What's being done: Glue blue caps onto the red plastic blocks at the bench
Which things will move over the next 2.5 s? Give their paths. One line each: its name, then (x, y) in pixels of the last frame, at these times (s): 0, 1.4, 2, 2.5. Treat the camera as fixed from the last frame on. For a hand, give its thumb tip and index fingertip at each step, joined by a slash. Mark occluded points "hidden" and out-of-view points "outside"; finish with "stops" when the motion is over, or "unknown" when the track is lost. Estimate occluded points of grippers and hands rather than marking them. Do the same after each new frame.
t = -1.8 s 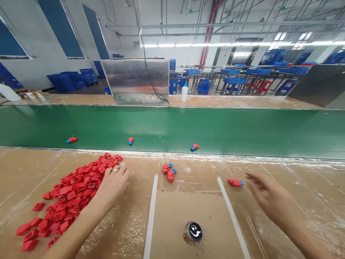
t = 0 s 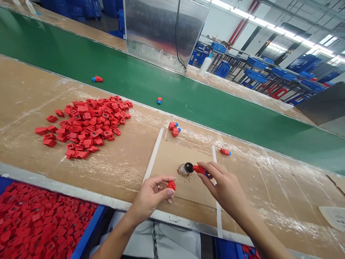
red plastic piece with blue cap: (201, 170) (200, 167) (184, 180) (180, 183)
right hand: (201, 172)/(196, 166) (200, 170)/(197, 165) (187, 185)/(186, 177) (183, 187)/(181, 180)

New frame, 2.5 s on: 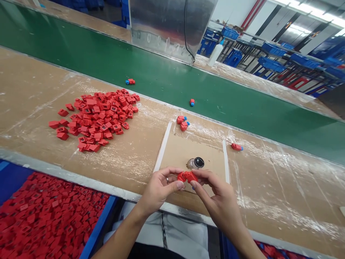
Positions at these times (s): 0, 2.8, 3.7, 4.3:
red plastic piece with blue cap: (192, 102) (226, 110) (222, 164) (211, 162)
small red hollow block: hidden (138, 144) (184, 174) (183, 178)
left hand: (185, 183)/(186, 172) (137, 147)/(139, 146) (186, 176)/(186, 170) (183, 179)/(185, 174)
right hand: (194, 181)/(192, 174) (222, 111)/(222, 112) (217, 166)/(213, 162) (209, 164)/(206, 162)

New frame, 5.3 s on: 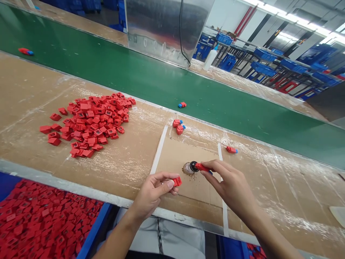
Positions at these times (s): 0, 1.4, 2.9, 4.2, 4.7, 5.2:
red plastic piece with blue cap: (203, 168) (189, 183) (188, 191) hidden hidden hidden
red plastic piece with blue cap: (182, 105) (182, 105) (182, 105) (182, 105) (182, 105) (250, 116)
small red hollow block: (177, 181) (180, 183) (181, 189) hidden hidden hidden
left hand: (176, 182)/(178, 177) (180, 186)/(183, 177) (184, 193)/(189, 194) unknown
right hand: (204, 169)/(201, 168) (192, 186)/(189, 178) (192, 194)/(187, 193) unknown

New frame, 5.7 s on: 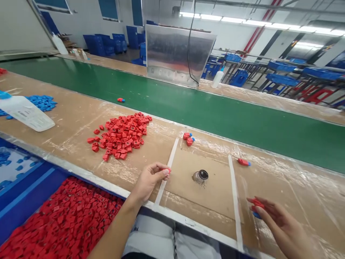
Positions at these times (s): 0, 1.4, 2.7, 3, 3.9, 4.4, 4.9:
red plastic piece with blue cap: (258, 207) (213, 173) (210, 174) (209, 175) (213, 171) stops
small red hollow block: (169, 171) (184, 183) stops
left hand: (170, 171)/(169, 169) (185, 185)/(183, 180) (184, 185)/(184, 175) (184, 185)/(185, 177) stops
right hand: (255, 207)/(254, 199) (214, 174)/(211, 172) (212, 175)/(209, 177) (211, 176)/(209, 179) (215, 173)/(212, 170) stops

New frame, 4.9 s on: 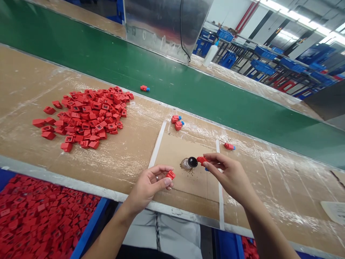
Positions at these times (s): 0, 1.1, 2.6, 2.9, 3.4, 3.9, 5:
red plastic piece with blue cap: (203, 161) (205, 159) (180, 178) (179, 184) (180, 184) (181, 185) hidden
small red hollow block: (171, 175) (170, 175) (172, 178) (171, 182) (173, 182) (174, 183) hidden
left hand: (171, 179)/(173, 170) (171, 179)/(173, 170) (175, 184)/(177, 174) (175, 186)/(176, 178) (176, 187)/(177, 178) (177, 187)/(182, 183) (118, 114)/(119, 114)
right hand: (204, 161)/(203, 159) (206, 161)/(204, 158) (183, 182)/(180, 178) (180, 185)/(179, 188) (182, 187)/(180, 189) (186, 188)/(182, 189) unknown

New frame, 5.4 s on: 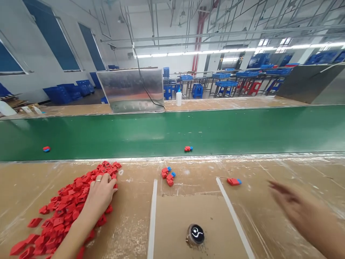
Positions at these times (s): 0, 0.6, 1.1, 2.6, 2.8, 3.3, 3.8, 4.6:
red plastic piece with blue cap: (188, 149) (195, 156) (237, 219) (210, 253) (209, 255) (207, 257) (206, 257) outside
small red hollow block: hidden (131, 235) (141, 246) outside outside outside outside outside
left hand: (115, 187)/(115, 188) (129, 235)/(138, 228) (142, 258)/(156, 237) outside outside outside outside outside

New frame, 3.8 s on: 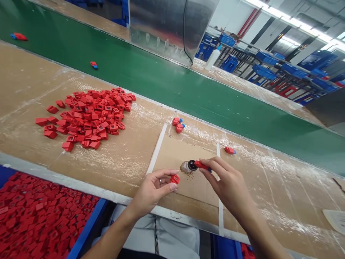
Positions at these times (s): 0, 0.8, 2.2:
red plastic piece with blue cap: (202, 165) (186, 180) (187, 192)
small red hollow block: (175, 179) (177, 181) (180, 189)
left hand: (178, 185)/(179, 172) (180, 186)/(183, 175) (183, 195)/(184, 180)
right hand: (204, 167)/(200, 163) (189, 184)/(185, 176) (192, 196)/(188, 190)

